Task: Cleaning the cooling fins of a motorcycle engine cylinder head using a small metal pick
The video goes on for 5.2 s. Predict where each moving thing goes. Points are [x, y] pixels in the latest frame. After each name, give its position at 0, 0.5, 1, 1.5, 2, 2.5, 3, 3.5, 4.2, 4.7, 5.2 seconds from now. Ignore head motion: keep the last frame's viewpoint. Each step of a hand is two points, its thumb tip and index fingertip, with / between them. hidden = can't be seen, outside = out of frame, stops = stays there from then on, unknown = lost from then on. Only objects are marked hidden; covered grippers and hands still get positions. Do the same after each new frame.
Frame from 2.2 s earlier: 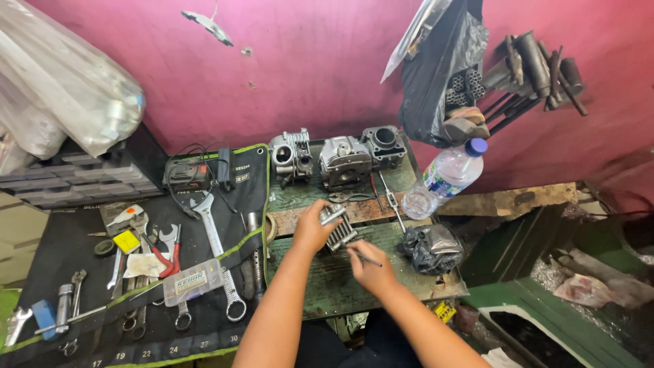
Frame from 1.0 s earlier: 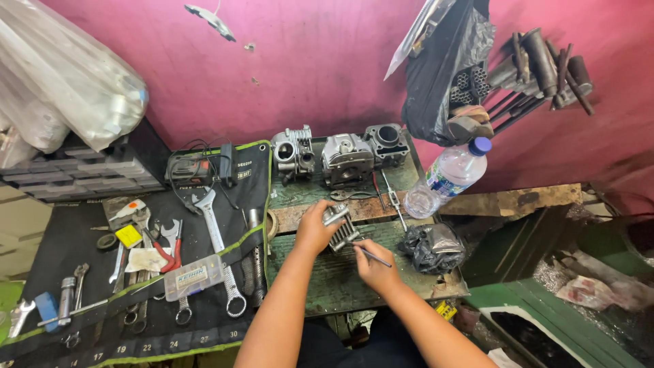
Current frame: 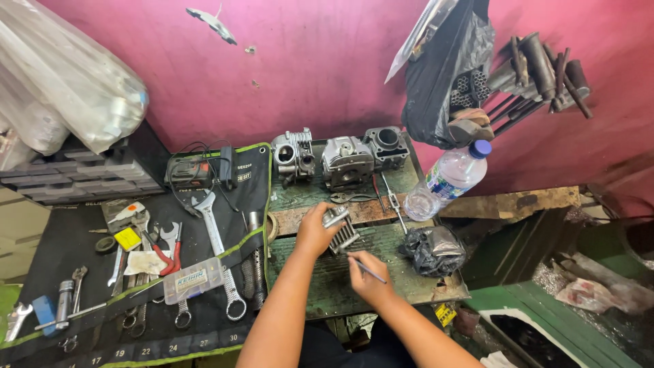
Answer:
thin metal pick: [368, 270] [367, 268] [367, 270] [376, 260] [366, 270] [373, 248] [367, 254] [367, 256] [367, 266] [383, 253] [366, 265]
right hand: [352, 260]/[349, 258] [350, 256]/[347, 255] [349, 260]/[345, 260] [359, 253]/[355, 252] [348, 259]/[344, 257] [355, 246]/[353, 246] [349, 253]/[346, 253] [350, 252]/[346, 253] [347, 260]/[344, 260] [361, 248]/[358, 248] [349, 259]/[345, 256]

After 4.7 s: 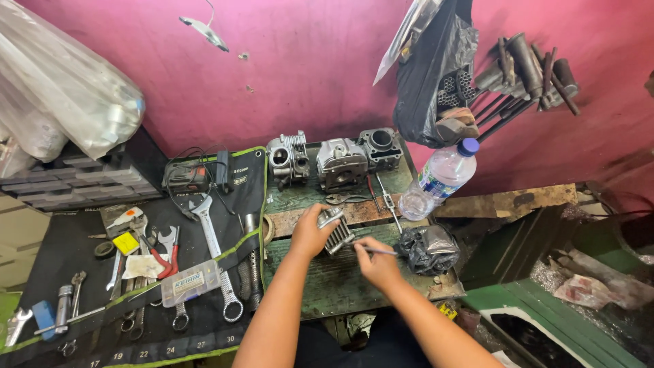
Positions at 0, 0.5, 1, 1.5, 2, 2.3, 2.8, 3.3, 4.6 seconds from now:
thin metal pick: [377, 250] [360, 263] [352, 253] [350, 254] [350, 245] [349, 256] [352, 240] [359, 269] [363, 246]
left hand: [338, 223]/[330, 211] [332, 216]/[332, 211] [333, 218]/[334, 214] [333, 218]/[335, 213] [332, 216]/[334, 213] stops
right hand: [356, 247]/[353, 246] [344, 257]/[340, 255] [339, 255]/[338, 254] [341, 254]/[337, 253] [342, 251]/[340, 251] [342, 253]/[334, 252] [340, 248]/[340, 248] [347, 262]/[334, 250] [342, 241]/[337, 238]

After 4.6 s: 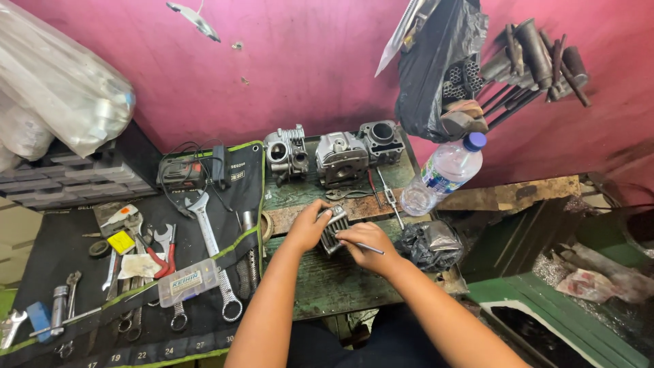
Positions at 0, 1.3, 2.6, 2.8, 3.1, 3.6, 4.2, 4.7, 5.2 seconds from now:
thin metal pick: [364, 246] [355, 251] [377, 240] [371, 243] [370, 245] [387, 238] [376, 240] [375, 238] [373, 228]
left hand: [328, 212]/[332, 207] [331, 215]/[339, 201] [335, 226]/[337, 203] [334, 223]/[336, 202] [336, 224]/[336, 204] [334, 227]/[337, 207] [328, 211]/[334, 199] stops
right hand: [342, 241]/[337, 238] [339, 250]/[335, 249] [355, 230]/[349, 226] [355, 230]/[347, 227] [353, 236]/[348, 232] [371, 234]/[363, 228] [357, 227]/[350, 220] [356, 231]/[349, 228] [357, 231]/[354, 228]

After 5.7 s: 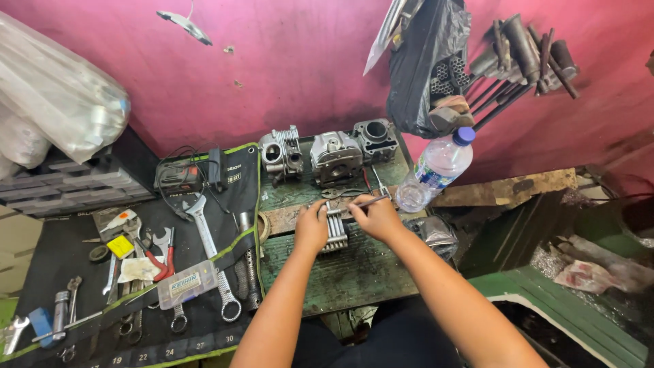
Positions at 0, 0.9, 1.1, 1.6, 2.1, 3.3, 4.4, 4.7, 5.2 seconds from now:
thin metal pick: [366, 203] [375, 215] [376, 220] [367, 221] [373, 215] [369, 213] [369, 218] [365, 206] [371, 213]

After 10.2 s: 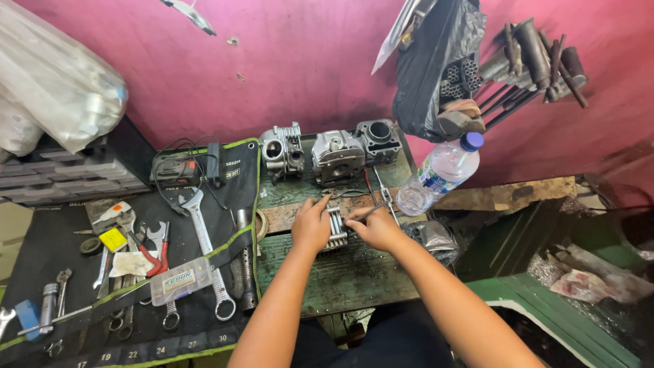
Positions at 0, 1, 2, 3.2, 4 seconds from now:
thin metal pick: [366, 214] [361, 213] [349, 211] [348, 206] [368, 218]
right hand: [349, 221]/[345, 220] [341, 214]/[338, 211] [337, 212]/[336, 211] [338, 211]/[337, 210] [347, 223]/[345, 221]

